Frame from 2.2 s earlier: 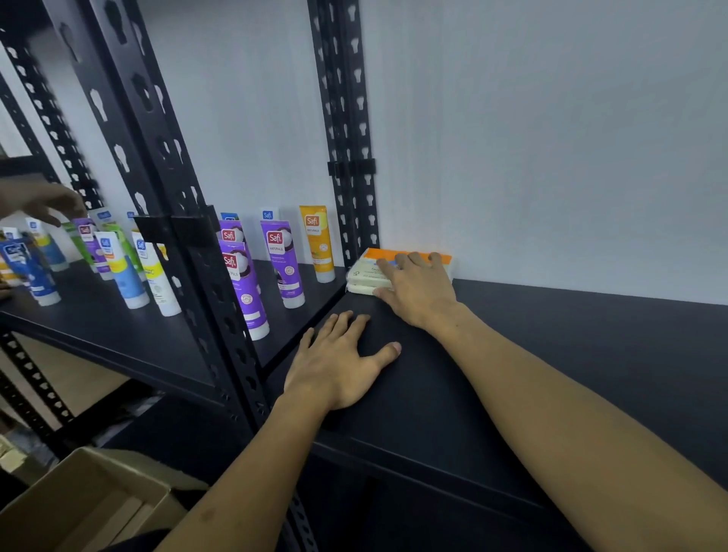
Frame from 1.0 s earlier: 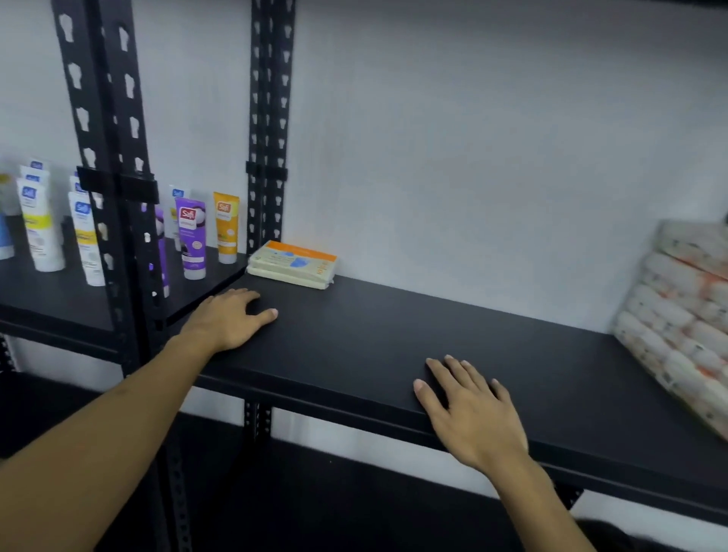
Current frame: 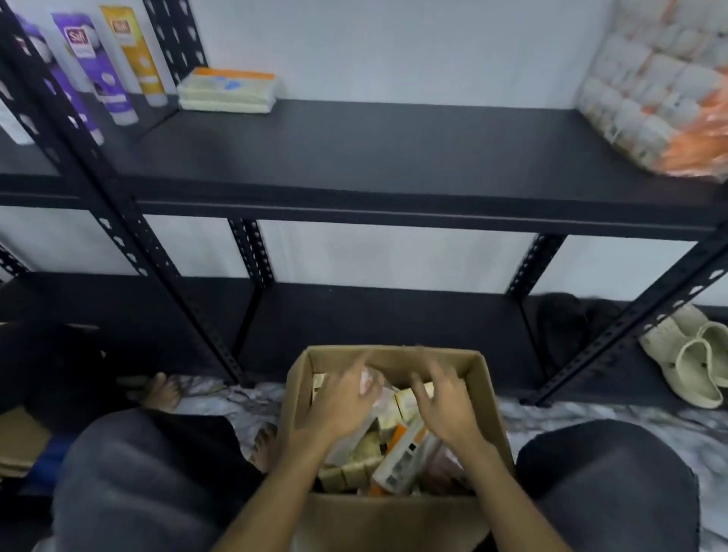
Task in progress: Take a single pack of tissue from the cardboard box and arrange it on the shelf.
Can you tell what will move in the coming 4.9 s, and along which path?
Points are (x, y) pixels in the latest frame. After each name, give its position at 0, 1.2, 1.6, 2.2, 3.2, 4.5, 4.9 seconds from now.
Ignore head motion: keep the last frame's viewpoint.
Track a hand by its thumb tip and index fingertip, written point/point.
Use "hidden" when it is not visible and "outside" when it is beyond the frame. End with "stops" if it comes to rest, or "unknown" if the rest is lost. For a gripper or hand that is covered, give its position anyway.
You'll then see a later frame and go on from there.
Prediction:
orange and cream facial tissue pack: (402, 455) (398, 450) (387, 414) (378, 379) (378, 99) (402, 113) (395, 116)
left hand: (381, 378)/(377, 354) (388, 473)/(374, 450) (370, 423)/(370, 411) (364, 384)/(357, 368) (349, 122)/(340, 103) (387, 140)/(389, 126) (380, 146)/(383, 131)
right hand: (413, 375)/(417, 345) (414, 438)/(413, 427) (420, 381)/(423, 387) (417, 391)/(413, 374) (468, 122)/(468, 114) (433, 141)/(430, 142) (434, 150)/(431, 138)

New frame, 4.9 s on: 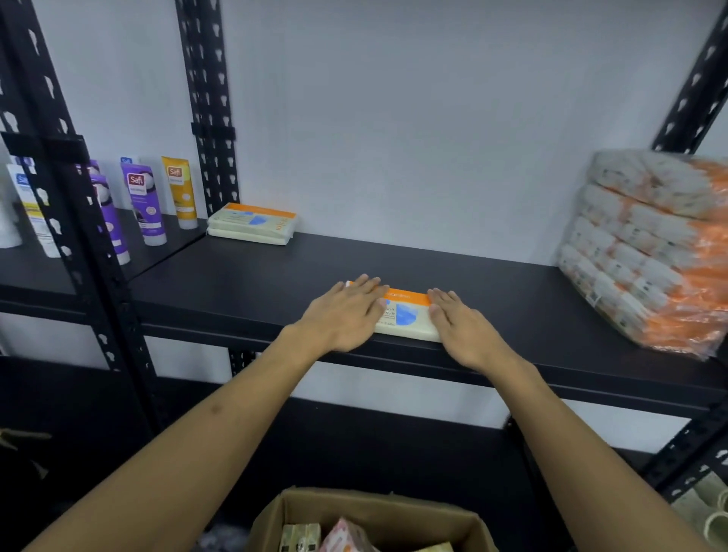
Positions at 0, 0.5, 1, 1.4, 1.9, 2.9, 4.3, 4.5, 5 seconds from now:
orange and cream facial tissue pack: (402, 314) (377, 310) (344, 294) (300, 272) (257, 205) (250, 209) (247, 208) (245, 208) (253, 209)
left hand: (383, 299)/(386, 282) (358, 293)/(366, 276) (230, 263)/(219, 252) (231, 268)/(214, 250) (244, 266)/(219, 246) (245, 260)/(220, 243) stops
right hand: (432, 306)/(430, 291) (396, 300)/(395, 284) (339, 302)/(354, 277) (291, 286)/(308, 256) (247, 218)/(276, 192) (245, 221)/(250, 208) (245, 223)/(272, 208) (242, 221)/(269, 208) (347, 258)/(360, 258)

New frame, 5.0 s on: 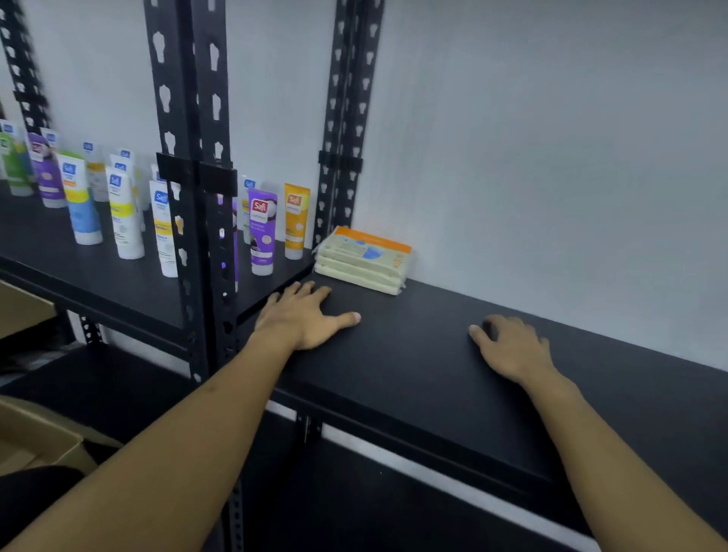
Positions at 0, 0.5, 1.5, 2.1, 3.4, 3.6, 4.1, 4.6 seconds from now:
orange and cream facial tissue pack: hidden hidden outside outside outside (647, 516) (584, 437) (568, 431)
left hand: (359, 312)/(327, 285) (353, 338)/(336, 319) outside outside outside (569, 428)/(511, 387) (542, 399)/(523, 362) (555, 405)/(547, 374)
right hand: (474, 327)/(486, 326) (559, 440)/(562, 414) outside outside outside outside (656, 456)/(690, 431) (618, 419)/(600, 397)

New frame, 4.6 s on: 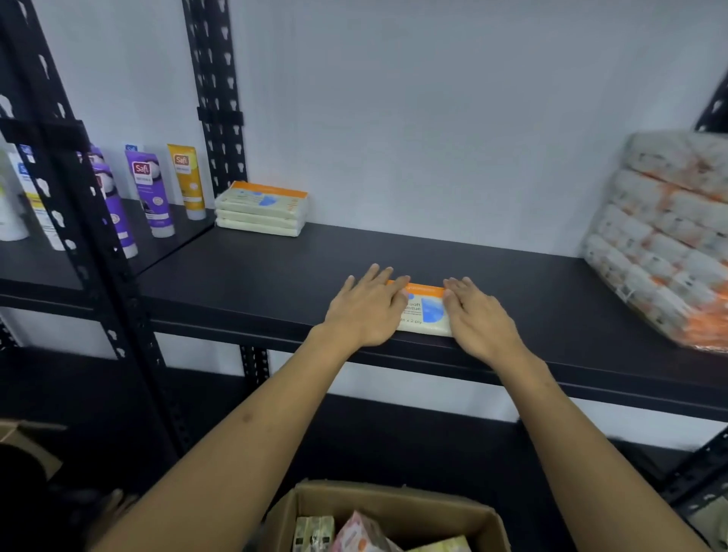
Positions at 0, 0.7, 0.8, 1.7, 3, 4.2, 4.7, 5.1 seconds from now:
orange and cream facial tissue pack: (421, 308) (397, 305) (396, 303) (283, 200) (258, 192) stops
left hand: (404, 289)/(406, 271) (378, 287)/(381, 269) (341, 272)/(339, 258) (238, 255)/(214, 235) (240, 250)/(214, 232) (240, 250)/(214, 232) (229, 251)/(211, 252) (387, 319)/(365, 302)
right hand: (449, 291)/(446, 281) (420, 294)/(417, 283) (415, 293)/(415, 286) (263, 219)/(275, 194) (233, 198)/(244, 184) (388, 263)/(404, 267) (451, 299)/(457, 304) (464, 311)/(466, 333)

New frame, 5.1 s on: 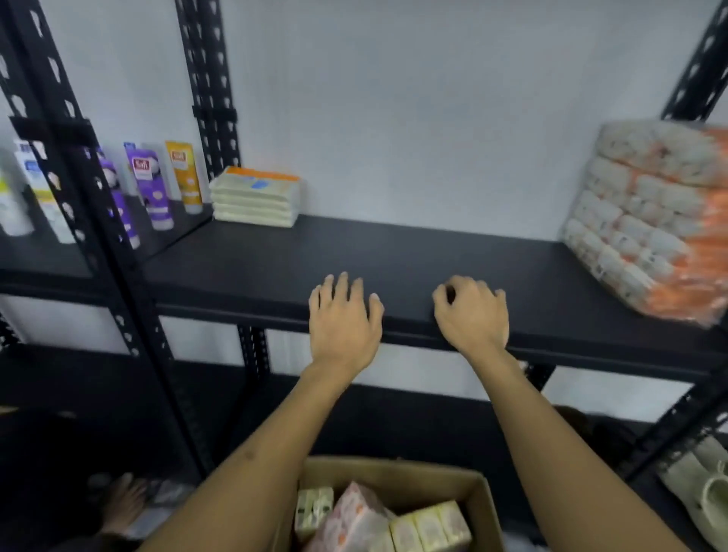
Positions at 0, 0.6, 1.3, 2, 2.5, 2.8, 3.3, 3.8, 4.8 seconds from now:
pink pocket tissue multipack: (350, 522) outside (343, 545) (368, 526) (322, 367) (308, 270) (336, 261) (335, 252) (347, 244)
pink pocket tissue multipack: hidden outside outside outside (479, 418) (513, 309) (494, 277) (486, 261) (489, 274)
left hand: (376, 298)/(357, 284) (363, 534)/(355, 501) outside/(339, 497) (378, 539)/(365, 501) (362, 383)/(340, 310) (376, 286)/(354, 226) (380, 256)/(370, 233) (374, 240)/(354, 223) (377, 266)/(374, 190)
right hand: (447, 289)/(449, 309) (411, 538)/(420, 514) outside (475, 545)/(494, 505) (555, 392)/(553, 358) (584, 282)/(594, 274) (542, 287)/(547, 262) (472, 240)/(489, 246) (462, 240)/(470, 258)

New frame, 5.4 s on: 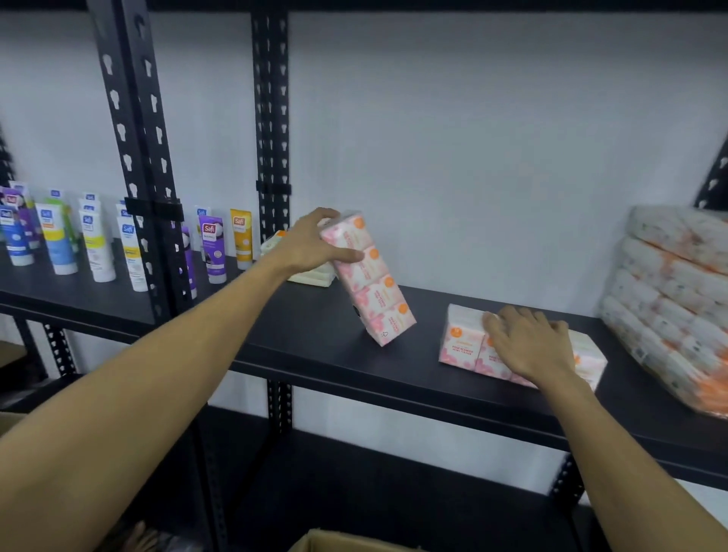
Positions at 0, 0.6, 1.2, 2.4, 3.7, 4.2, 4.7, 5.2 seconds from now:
pink pocket tissue multipack: (367, 278) (382, 320) (386, 312) (403, 277) (400, 286) (400, 286) hidden hidden
pink pocket tissue multipack: (521, 348) (522, 350) (516, 336) (502, 294) (499, 304) (499, 304) hidden hidden
left hand: (359, 261)/(338, 218) (350, 325)/(322, 264) (416, 327)/(407, 286) (425, 291)/(417, 260) (423, 416)/(410, 373) outside outside outside
right hand: (494, 316)/(502, 326) (494, 315)/(497, 329) (478, 347)/(498, 306) (475, 304)/(488, 274) (477, 409)/(474, 390) outside outside outside

